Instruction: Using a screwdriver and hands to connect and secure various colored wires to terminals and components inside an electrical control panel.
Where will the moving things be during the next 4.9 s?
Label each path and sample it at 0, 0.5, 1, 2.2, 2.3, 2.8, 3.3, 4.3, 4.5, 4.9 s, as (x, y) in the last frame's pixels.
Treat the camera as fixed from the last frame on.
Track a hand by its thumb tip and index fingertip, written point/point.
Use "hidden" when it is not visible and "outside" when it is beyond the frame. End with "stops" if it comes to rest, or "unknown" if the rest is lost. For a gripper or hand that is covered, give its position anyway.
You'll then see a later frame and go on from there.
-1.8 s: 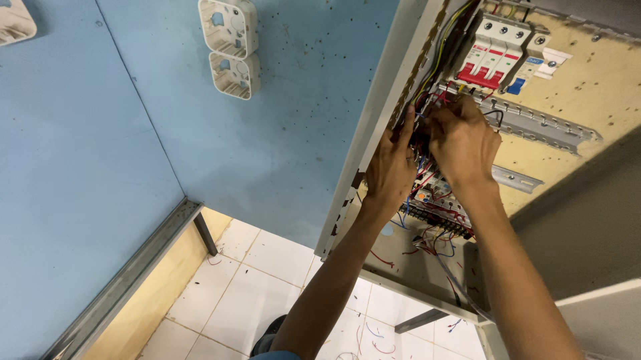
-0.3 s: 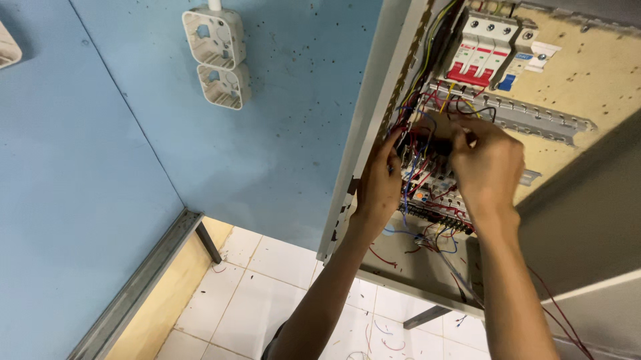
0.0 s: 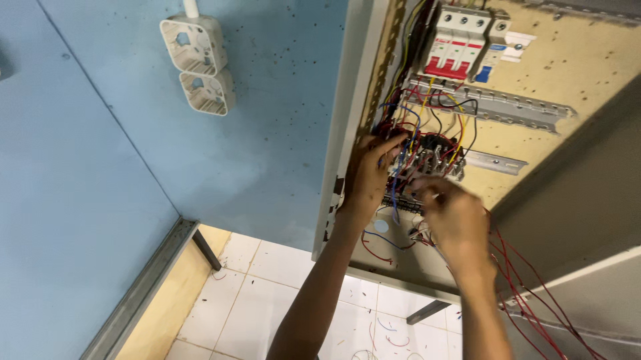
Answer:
blue wire: (397, 180) (416, 162) (447, 153) (479, 125) (476, 115) (472, 101) (471, 98) (466, 98) (440, 105) (413, 92)
left hand: (393, 149)/(404, 128) (407, 145)/(404, 143) (407, 135)/(409, 136) (408, 133)/(408, 135) (413, 132)/(407, 135) (417, 134)/(410, 134) (414, 134)/(410, 133) (412, 134)/(404, 134) stops
right hand: (423, 189)/(418, 182) (431, 202)/(423, 205) (474, 178)/(467, 173) (525, 162)/(517, 152) (500, 150)/(490, 142) (468, 135)/(469, 140) (480, 144)/(477, 140) (504, 131)/(498, 117) (477, 126)/(466, 115) (456, 117)/(443, 105)

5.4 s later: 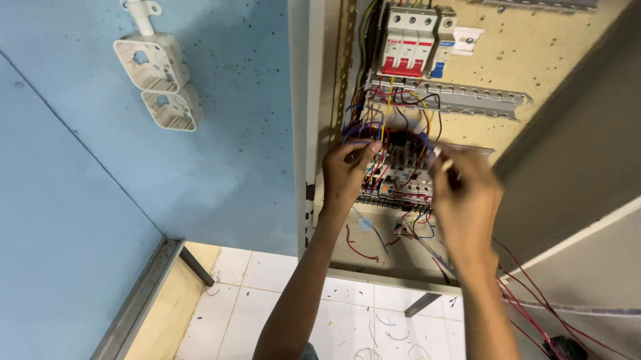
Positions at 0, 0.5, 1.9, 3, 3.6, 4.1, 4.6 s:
blue wire: (401, 130) (332, 216) (320, 166) (314, 175) (317, 180) (319, 179) (324, 176)
left hand: (379, 141)/(375, 142) (376, 147)/(377, 148) (367, 146)/(375, 148) (365, 145)/(370, 154) (367, 145)/(373, 149) (370, 134)/(377, 146) (369, 132)/(366, 153)
right hand: (432, 160)/(430, 147) (411, 224)/(396, 204) (380, 157)/(387, 141) (385, 146)/(370, 152) (370, 153)/(374, 165) (389, 143)/(377, 166) (372, 150)/(375, 161)

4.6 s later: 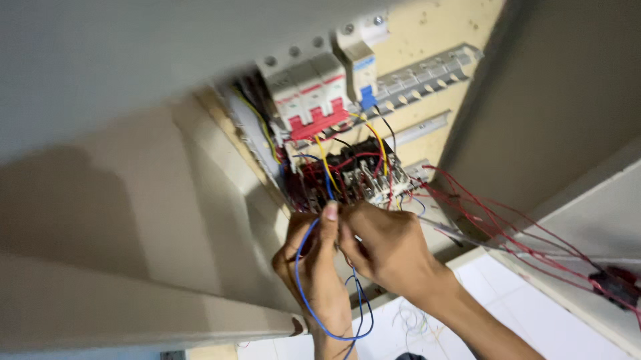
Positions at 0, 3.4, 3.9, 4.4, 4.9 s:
blue wire: (307, 305) (302, 269) (308, 271) (306, 270) (294, 262)
green and black screwdriver: hidden (378, 271) (371, 269) (359, 268) (356, 270)
left hand: (328, 210)/(337, 234) (308, 201)/(304, 200) (307, 205)/(308, 199) (314, 206)/(309, 201) (305, 201)/(299, 195)
right hand: (343, 226)/(354, 236) (380, 307)/(395, 274) (378, 314)/(386, 280) (357, 307)/(370, 281) (367, 323)/(342, 299)

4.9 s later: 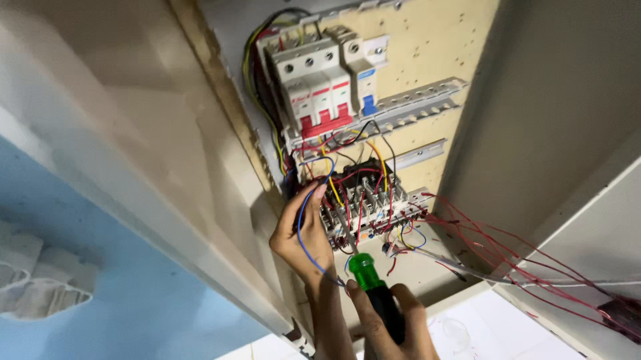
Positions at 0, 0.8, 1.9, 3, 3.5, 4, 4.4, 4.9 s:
blue wire: (306, 250) (315, 258) (316, 290) (312, 292) (312, 288) (316, 287) (323, 281) (315, 272)
green and black screwdriver: (364, 270) (373, 272) (378, 284) (359, 303) stops
left hand: (319, 192)/(314, 186) (323, 191)/(318, 186) (338, 210)/(337, 206) (336, 215)/(332, 207) (335, 208)/(331, 203) (332, 200)/(335, 199) (335, 204)/(331, 203) (318, 205)/(319, 204)
right hand: (375, 319)/(351, 288) (362, 321)/(390, 276) (391, 293)/(380, 276) (365, 221)/(338, 214) (350, 209)/(343, 208) (345, 202)/(341, 195) (353, 207)/(338, 203) (417, 312)/(407, 296)

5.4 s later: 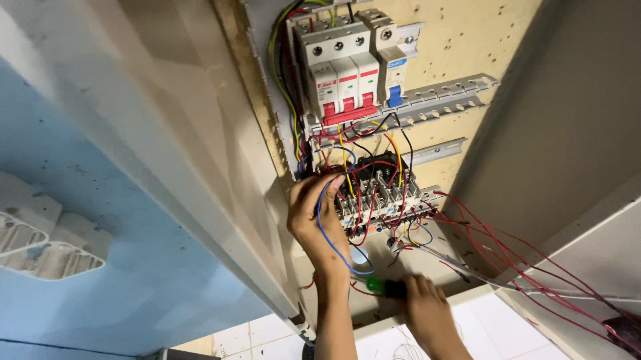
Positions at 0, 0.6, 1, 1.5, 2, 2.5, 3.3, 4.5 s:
blue wire: (329, 241) (329, 236) (329, 237) (328, 235) (331, 228) (342, 213) (344, 209) (346, 208)
green and black screwdriver: (377, 285) (400, 275) (381, 260) (383, 262) (388, 264) (398, 290) (416, 272) (418, 280)
right hand: (402, 300)/(404, 283) (409, 316)/(425, 286) (387, 289)/(400, 269) (393, 287)/(402, 262) (401, 301)/(382, 272) (407, 301)/(389, 264) (385, 296)/(414, 247) (386, 307)/(390, 250)

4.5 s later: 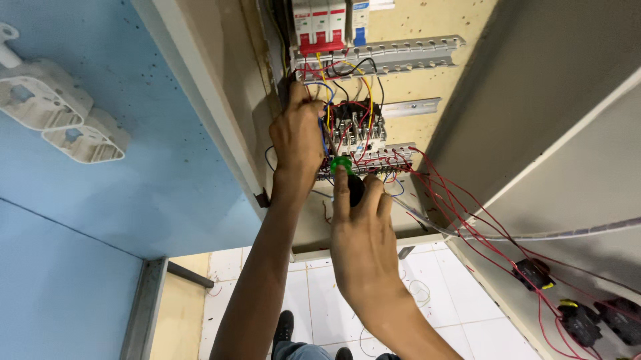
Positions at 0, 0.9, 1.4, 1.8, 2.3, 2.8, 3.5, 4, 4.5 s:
right hand: (335, 212)/(343, 166) (342, 206)/(356, 172) (342, 208)/(333, 180) (350, 198)/(372, 170) (353, 210)/(352, 169) (377, 209)/(361, 161) (356, 198)/(349, 173) (362, 214)/(349, 173) (365, 208)/(366, 176)

